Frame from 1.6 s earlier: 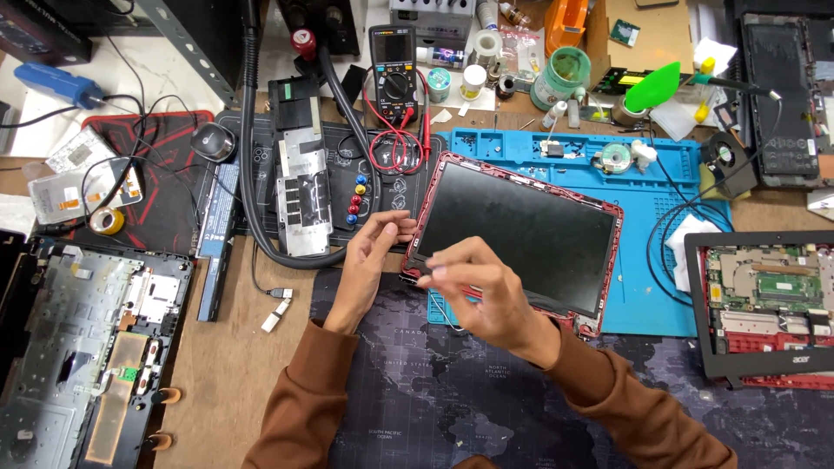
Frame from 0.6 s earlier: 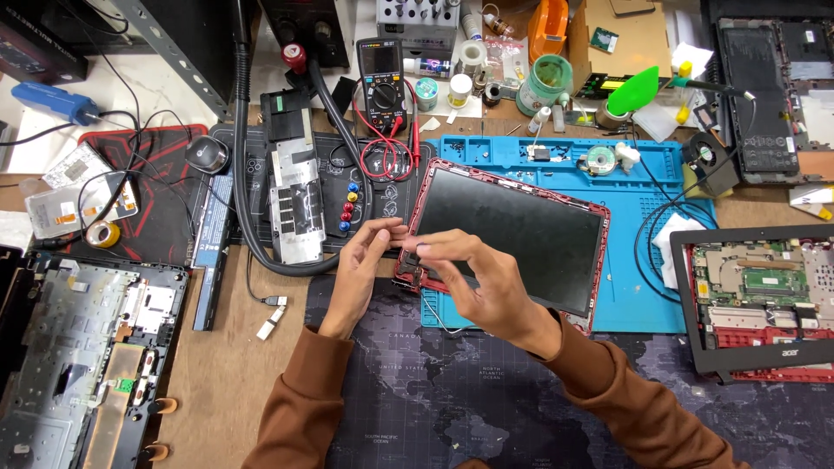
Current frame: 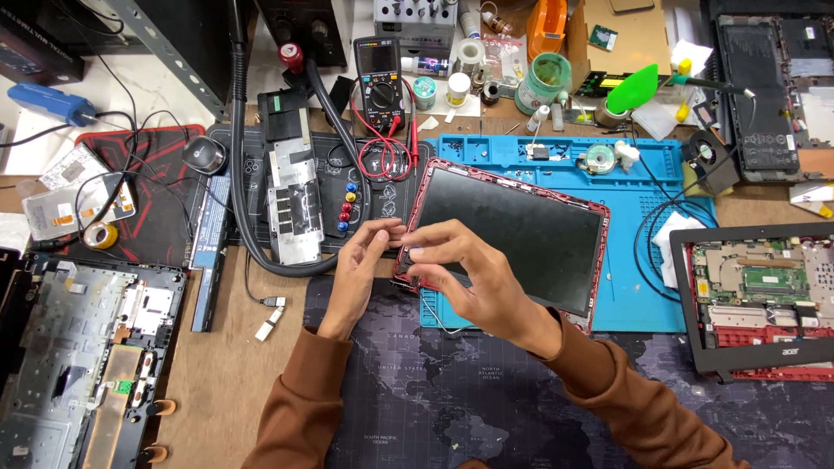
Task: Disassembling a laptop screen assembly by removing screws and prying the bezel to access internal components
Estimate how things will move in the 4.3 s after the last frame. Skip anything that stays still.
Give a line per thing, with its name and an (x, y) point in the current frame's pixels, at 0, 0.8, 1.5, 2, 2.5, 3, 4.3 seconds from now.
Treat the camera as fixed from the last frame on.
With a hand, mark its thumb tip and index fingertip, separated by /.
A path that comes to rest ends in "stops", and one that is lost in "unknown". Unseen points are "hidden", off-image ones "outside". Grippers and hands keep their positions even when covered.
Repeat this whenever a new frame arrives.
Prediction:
black and blue precision screwdriver: (412, 254) (605, 202) (625, 223) (629, 224) (646, 195) (656, 150) (613, 158)
left hand: (385, 230)/(401, 218) (399, 230)/(411, 217) (416, 243)/(428, 229) (416, 225)/(429, 214) (431, 199)/(436, 189) (466, 147)/(466, 145) (478, 171)/(476, 167)
right hand: (410, 269)/(408, 256) (600, 214)/(590, 196) (619, 231)/(616, 215) (616, 228)/(616, 217) (629, 209)/(623, 197) (657, 146)/(665, 119) (628, 156)/(643, 148)

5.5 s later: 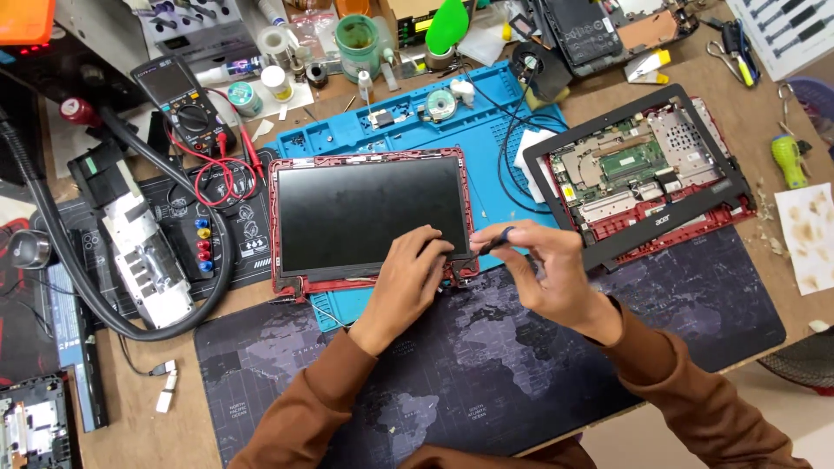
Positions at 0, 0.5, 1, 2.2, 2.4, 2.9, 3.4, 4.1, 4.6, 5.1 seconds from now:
black and blue precision screwdriver: (490, 245) (483, 251) (481, 255) (491, 264) (481, 263) (471, 259) (478, 265) (479, 264) (514, 231) (521, 267)
left hand: (443, 261)/(452, 252) (440, 276)/(454, 258) (439, 280)/(453, 260) (432, 274)/(455, 266) (431, 275)/(454, 265) (432, 274)/(454, 264) (433, 274)/(455, 264) (434, 275)/(454, 263) (441, 297)/(444, 280) (438, 295)/(446, 287)
right hand: (491, 246)/(508, 225) (488, 254)/(499, 239) (484, 259)/(497, 244) (483, 272)/(510, 260) (481, 273)/(494, 268) (479, 267)/(482, 259) (478, 281)/(493, 266) (483, 271)/(491, 267) (504, 233)/(492, 207) (492, 280)/(465, 276)

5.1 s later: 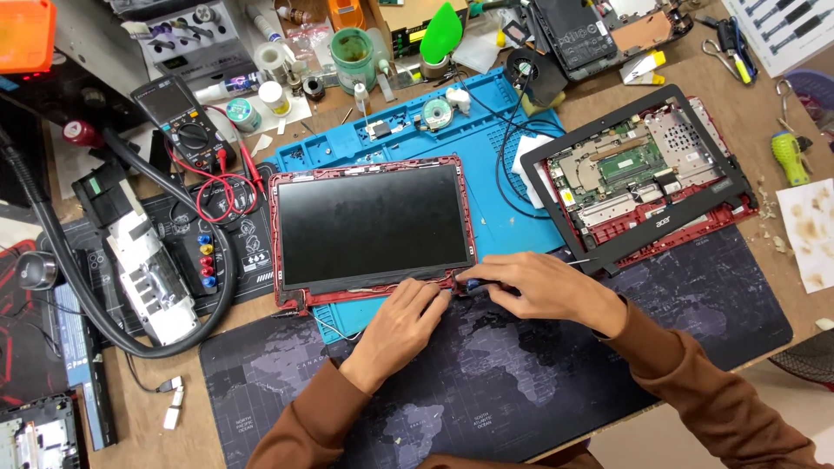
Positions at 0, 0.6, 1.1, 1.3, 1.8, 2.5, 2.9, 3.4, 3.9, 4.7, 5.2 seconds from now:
black and blue precision screwdriver: (521, 274) (526, 262) (529, 265) (523, 264) (435, 196) (346, 127) (356, 120) (359, 120) (365, 98) (346, 125) (256, 241)
left hand: (439, 303)/(448, 295) (439, 300)/(448, 298) (440, 309)/(449, 297) (437, 307)/(447, 295) (374, 252)/(385, 238) (308, 152)/(309, 150) (317, 143)/(315, 143) (301, 150)/(300, 149) (299, 152)/(304, 148) (262, 166)/(260, 152) (244, 286)/(256, 265)
right hand: (493, 287)/(466, 284) (493, 291)/(467, 291) (494, 291)/(464, 286) (489, 286)/(464, 280) (444, 194)/(415, 178) (346, 128)/(329, 113) (354, 124)/(340, 114) (356, 124)/(341, 112) (375, 90)/(375, 75) (355, 116)/(375, 74) (269, 238)/(265, 205)

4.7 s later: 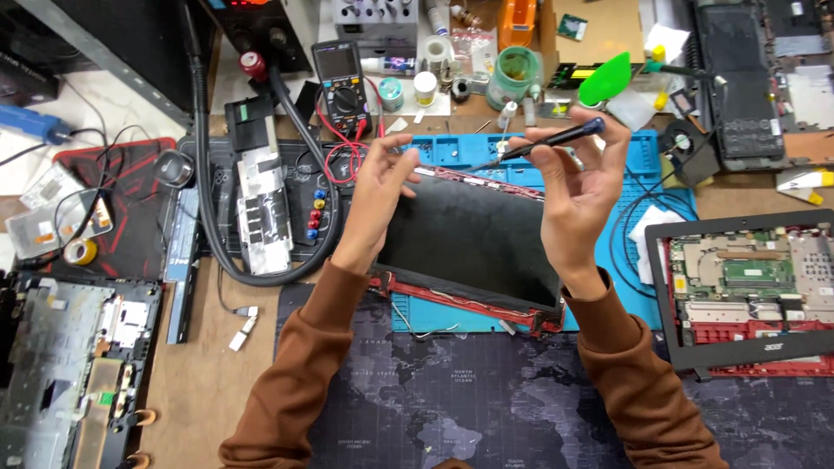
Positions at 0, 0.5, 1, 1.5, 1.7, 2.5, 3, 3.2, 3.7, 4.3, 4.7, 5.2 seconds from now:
black and blue precision screwdriver: (528, 149) (400, 225) (354, 238) (345, 234) (343, 230) (343, 230) (342, 234) (339, 236) (339, 239) (345, 243) (429, 179) (541, 119)
left hand: (415, 153)/(411, 138) (345, 252)/(365, 237) (341, 258)/(365, 240) (339, 260)/(365, 243) (340, 261)/(365, 244) (340, 261)/(365, 244) (342, 261)/(364, 245) (342, 261)/(364, 246) (341, 262)/(365, 245) (337, 264)/(362, 249) (351, 240)/(372, 229) (420, 171)/(425, 168)
right hand: (541, 143)/(580, 111) (409, 225)/(427, 196) (364, 236)/(359, 214) (348, 240)/(346, 220) (342, 237)/(340, 221) (348, 228)/(347, 216) (343, 240)/(342, 226) (339, 236)/(331, 225) (342, 252)/(336, 238) (347, 252)/(344, 237) (435, 176)/(465, 136) (548, 115)/(586, 74)

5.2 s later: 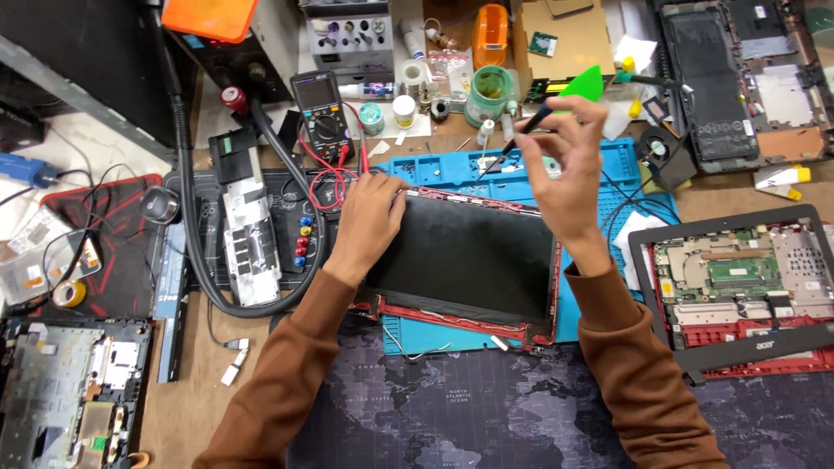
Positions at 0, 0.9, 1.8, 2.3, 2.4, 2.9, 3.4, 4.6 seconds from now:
black and blue precision screwdriver: (513, 141) (525, 134) (515, 142) (517, 141) (516, 141) (515, 142) (509, 153) (627, 303)
left hand: (403, 193)/(408, 191) (426, 162)/(426, 157) (410, 179)/(416, 178) (423, 186)/(428, 184) (426, 186)/(431, 187) (426, 186)/(432, 185) (425, 188)/(429, 188) (547, 305)/(564, 279)
right hand: (520, 136)/(552, 96) (531, 131)/(573, 91) (562, 121)/(614, 102) (563, 121)/(614, 100) (560, 120)/(612, 101) (560, 121)/(615, 101) (526, 141)/(601, 119) (638, 306)/(686, 295)

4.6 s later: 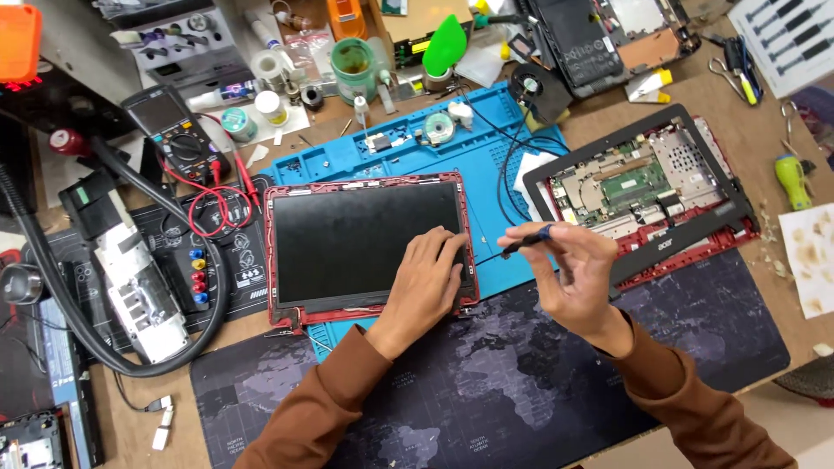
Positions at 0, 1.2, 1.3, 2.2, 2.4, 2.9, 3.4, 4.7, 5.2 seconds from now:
black and blue precision screwdriver: (511, 248) (502, 262) (500, 258) (499, 260) (500, 262) (499, 258) (499, 244) (324, 138) (324, 134)
left hand: (460, 266)/(468, 237) (454, 276)/(472, 259) (454, 276)/(472, 259) (454, 277)/(472, 260) (454, 277)/(471, 259) (454, 277)/(472, 258) (457, 276)/(471, 260) (298, 175)/(307, 170) (302, 173)/(308, 168)
right hand: (523, 246)/(555, 225) (495, 265)/(525, 249) (505, 254)/(519, 239) (506, 256)/(519, 248) (496, 268)/(519, 254) (506, 261)/(517, 249) (492, 249)/(514, 232) (326, 130)/(322, 122) (332, 118)/(331, 112)

